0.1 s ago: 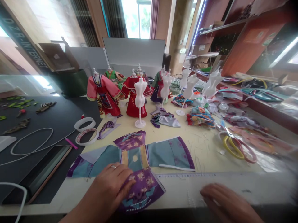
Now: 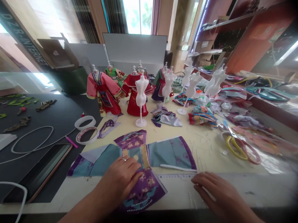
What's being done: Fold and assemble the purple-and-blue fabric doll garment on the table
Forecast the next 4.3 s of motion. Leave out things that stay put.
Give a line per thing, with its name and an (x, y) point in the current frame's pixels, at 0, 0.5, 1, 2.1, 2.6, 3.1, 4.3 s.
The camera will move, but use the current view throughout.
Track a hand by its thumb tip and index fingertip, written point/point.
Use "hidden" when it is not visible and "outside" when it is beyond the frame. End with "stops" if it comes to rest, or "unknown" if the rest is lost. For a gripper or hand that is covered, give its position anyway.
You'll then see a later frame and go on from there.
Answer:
purple-and-blue fabric doll garment: (136, 159) (135, 159) (135, 159) (129, 149) (140, 147) (169, 196) (153, 146)
left hand: (139, 172)/(141, 172) (116, 161)/(119, 158) (124, 176)/(124, 180) (96, 160)/(102, 155) (68, 155)/(75, 147) (40, 165)/(68, 158) (128, 135)/(129, 132)
right hand: (199, 187)/(192, 184) (188, 164)/(184, 164) (161, 152)/(157, 154) (138, 127)/(140, 129) (170, 114)/(171, 115) (237, 126)/(227, 113) (168, 131)/(169, 132)

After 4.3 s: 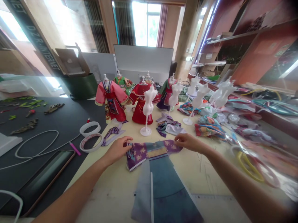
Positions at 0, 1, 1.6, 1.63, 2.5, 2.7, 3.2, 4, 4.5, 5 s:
purple-and-blue fabric doll garment: (158, 157) (158, 157) (158, 157) (158, 157) (158, 157) (158, 157) (159, 156) (158, 156) (155, 153) (153, 151)
left hand: (133, 145)/(133, 141) (122, 147)/(124, 140) (128, 145)/(131, 144) (128, 145)/(131, 144) (125, 143)/(127, 140) (125, 146)/(125, 150) (129, 144)/(127, 146) (133, 148)/(130, 138) (131, 134)/(128, 130) (130, 134)/(128, 127)
right hand: (174, 142)/(175, 143) (176, 141)/(177, 140) (178, 142)/(177, 140) (178, 142)/(177, 140) (177, 141)/(177, 139) (177, 141)/(177, 139) (177, 141)/(177, 139) (178, 141)/(178, 138) (172, 135)/(173, 134) (172, 138)/(173, 136)

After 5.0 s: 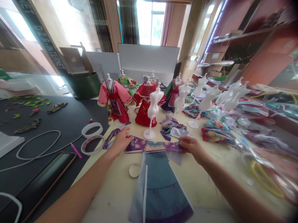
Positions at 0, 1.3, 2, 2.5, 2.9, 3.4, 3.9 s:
purple-and-blue fabric doll garment: (156, 155) (155, 160) (154, 160) (155, 161) (155, 160) (154, 161) (152, 162)
small thin white tape ring: (135, 170) (132, 174) (103, 162) (94, 162) stops
left hand: (134, 137)/(131, 128) (131, 179)/(139, 164) (99, 168)/(105, 152) (136, 205)/(139, 199) (131, 214)/(134, 218) (131, 215)/(134, 220) (129, 216)/(133, 222)
right hand: (178, 142)/(178, 140) (166, 213)/(158, 207) (173, 220)/(167, 219) (157, 222)/(153, 221) (158, 219)/outside outside (149, 215)/outside

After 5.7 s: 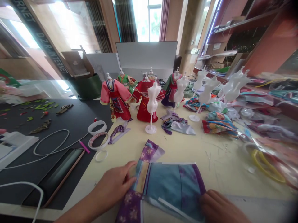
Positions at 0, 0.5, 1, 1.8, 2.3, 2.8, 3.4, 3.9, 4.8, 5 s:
purple-and-blue fabric doll garment: (151, 180) (151, 179) (152, 179) (152, 173) (151, 173) (151, 174) (151, 175) stops
left hand: (134, 177)/(139, 165) (146, 146)/(147, 136) (144, 143)/(147, 140) (146, 142)/(149, 138) (147, 138)/(150, 142) (149, 141)/(151, 143) (149, 141)/(150, 144) (149, 141)/(150, 144) (147, 141)/(148, 138) (147, 139)/(150, 138)

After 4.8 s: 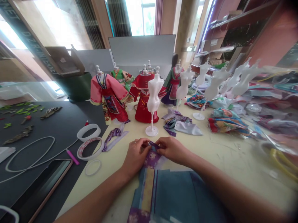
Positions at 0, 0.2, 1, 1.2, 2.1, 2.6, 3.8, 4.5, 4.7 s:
left hand: (149, 145)/(150, 142) (149, 143)/(152, 142) (149, 144)/(148, 142) (149, 144)/(148, 141) (156, 159)/(161, 157) (155, 159)/(160, 158) (150, 164)/(159, 167) (156, 162)/(163, 160) (155, 162)/(163, 160)
right hand: (160, 150)/(156, 148) (161, 150)/(156, 148) (162, 151)/(157, 150) (162, 151)/(157, 149) (162, 153)/(161, 149) (168, 147)/(163, 146) (171, 147)/(163, 146) (171, 147)/(164, 145) (171, 145)/(165, 143)

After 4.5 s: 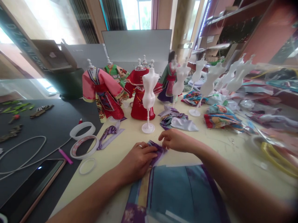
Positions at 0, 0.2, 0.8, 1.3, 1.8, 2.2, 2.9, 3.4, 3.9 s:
purple-and-blue fabric doll garment: (153, 186) (153, 187) (155, 187) (156, 187) (168, 174) (168, 173) (175, 176) (175, 170) (176, 169)
left hand: (152, 158)/(159, 156) (151, 158)/(159, 156) (154, 151)/(161, 153) (160, 148)/(159, 146) (147, 148)/(148, 143) (137, 154)/(141, 140) (139, 171)/(141, 149) (139, 166)/(142, 149) (139, 166)/(144, 160)
right hand: (167, 143)/(160, 142) (167, 141)/(162, 140) (209, 176)/(204, 170) (214, 183)/(209, 184) (194, 138)/(186, 134) (177, 211)/(173, 202) (194, 207)/(182, 205) (171, 194)/(166, 198) (168, 192)/(164, 194)

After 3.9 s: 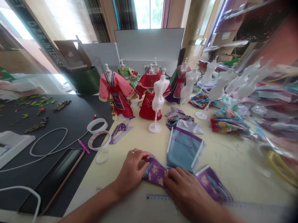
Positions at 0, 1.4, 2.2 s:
right hand: (170, 186)/(167, 187) (167, 188)/(167, 191) (163, 184)/(162, 190)

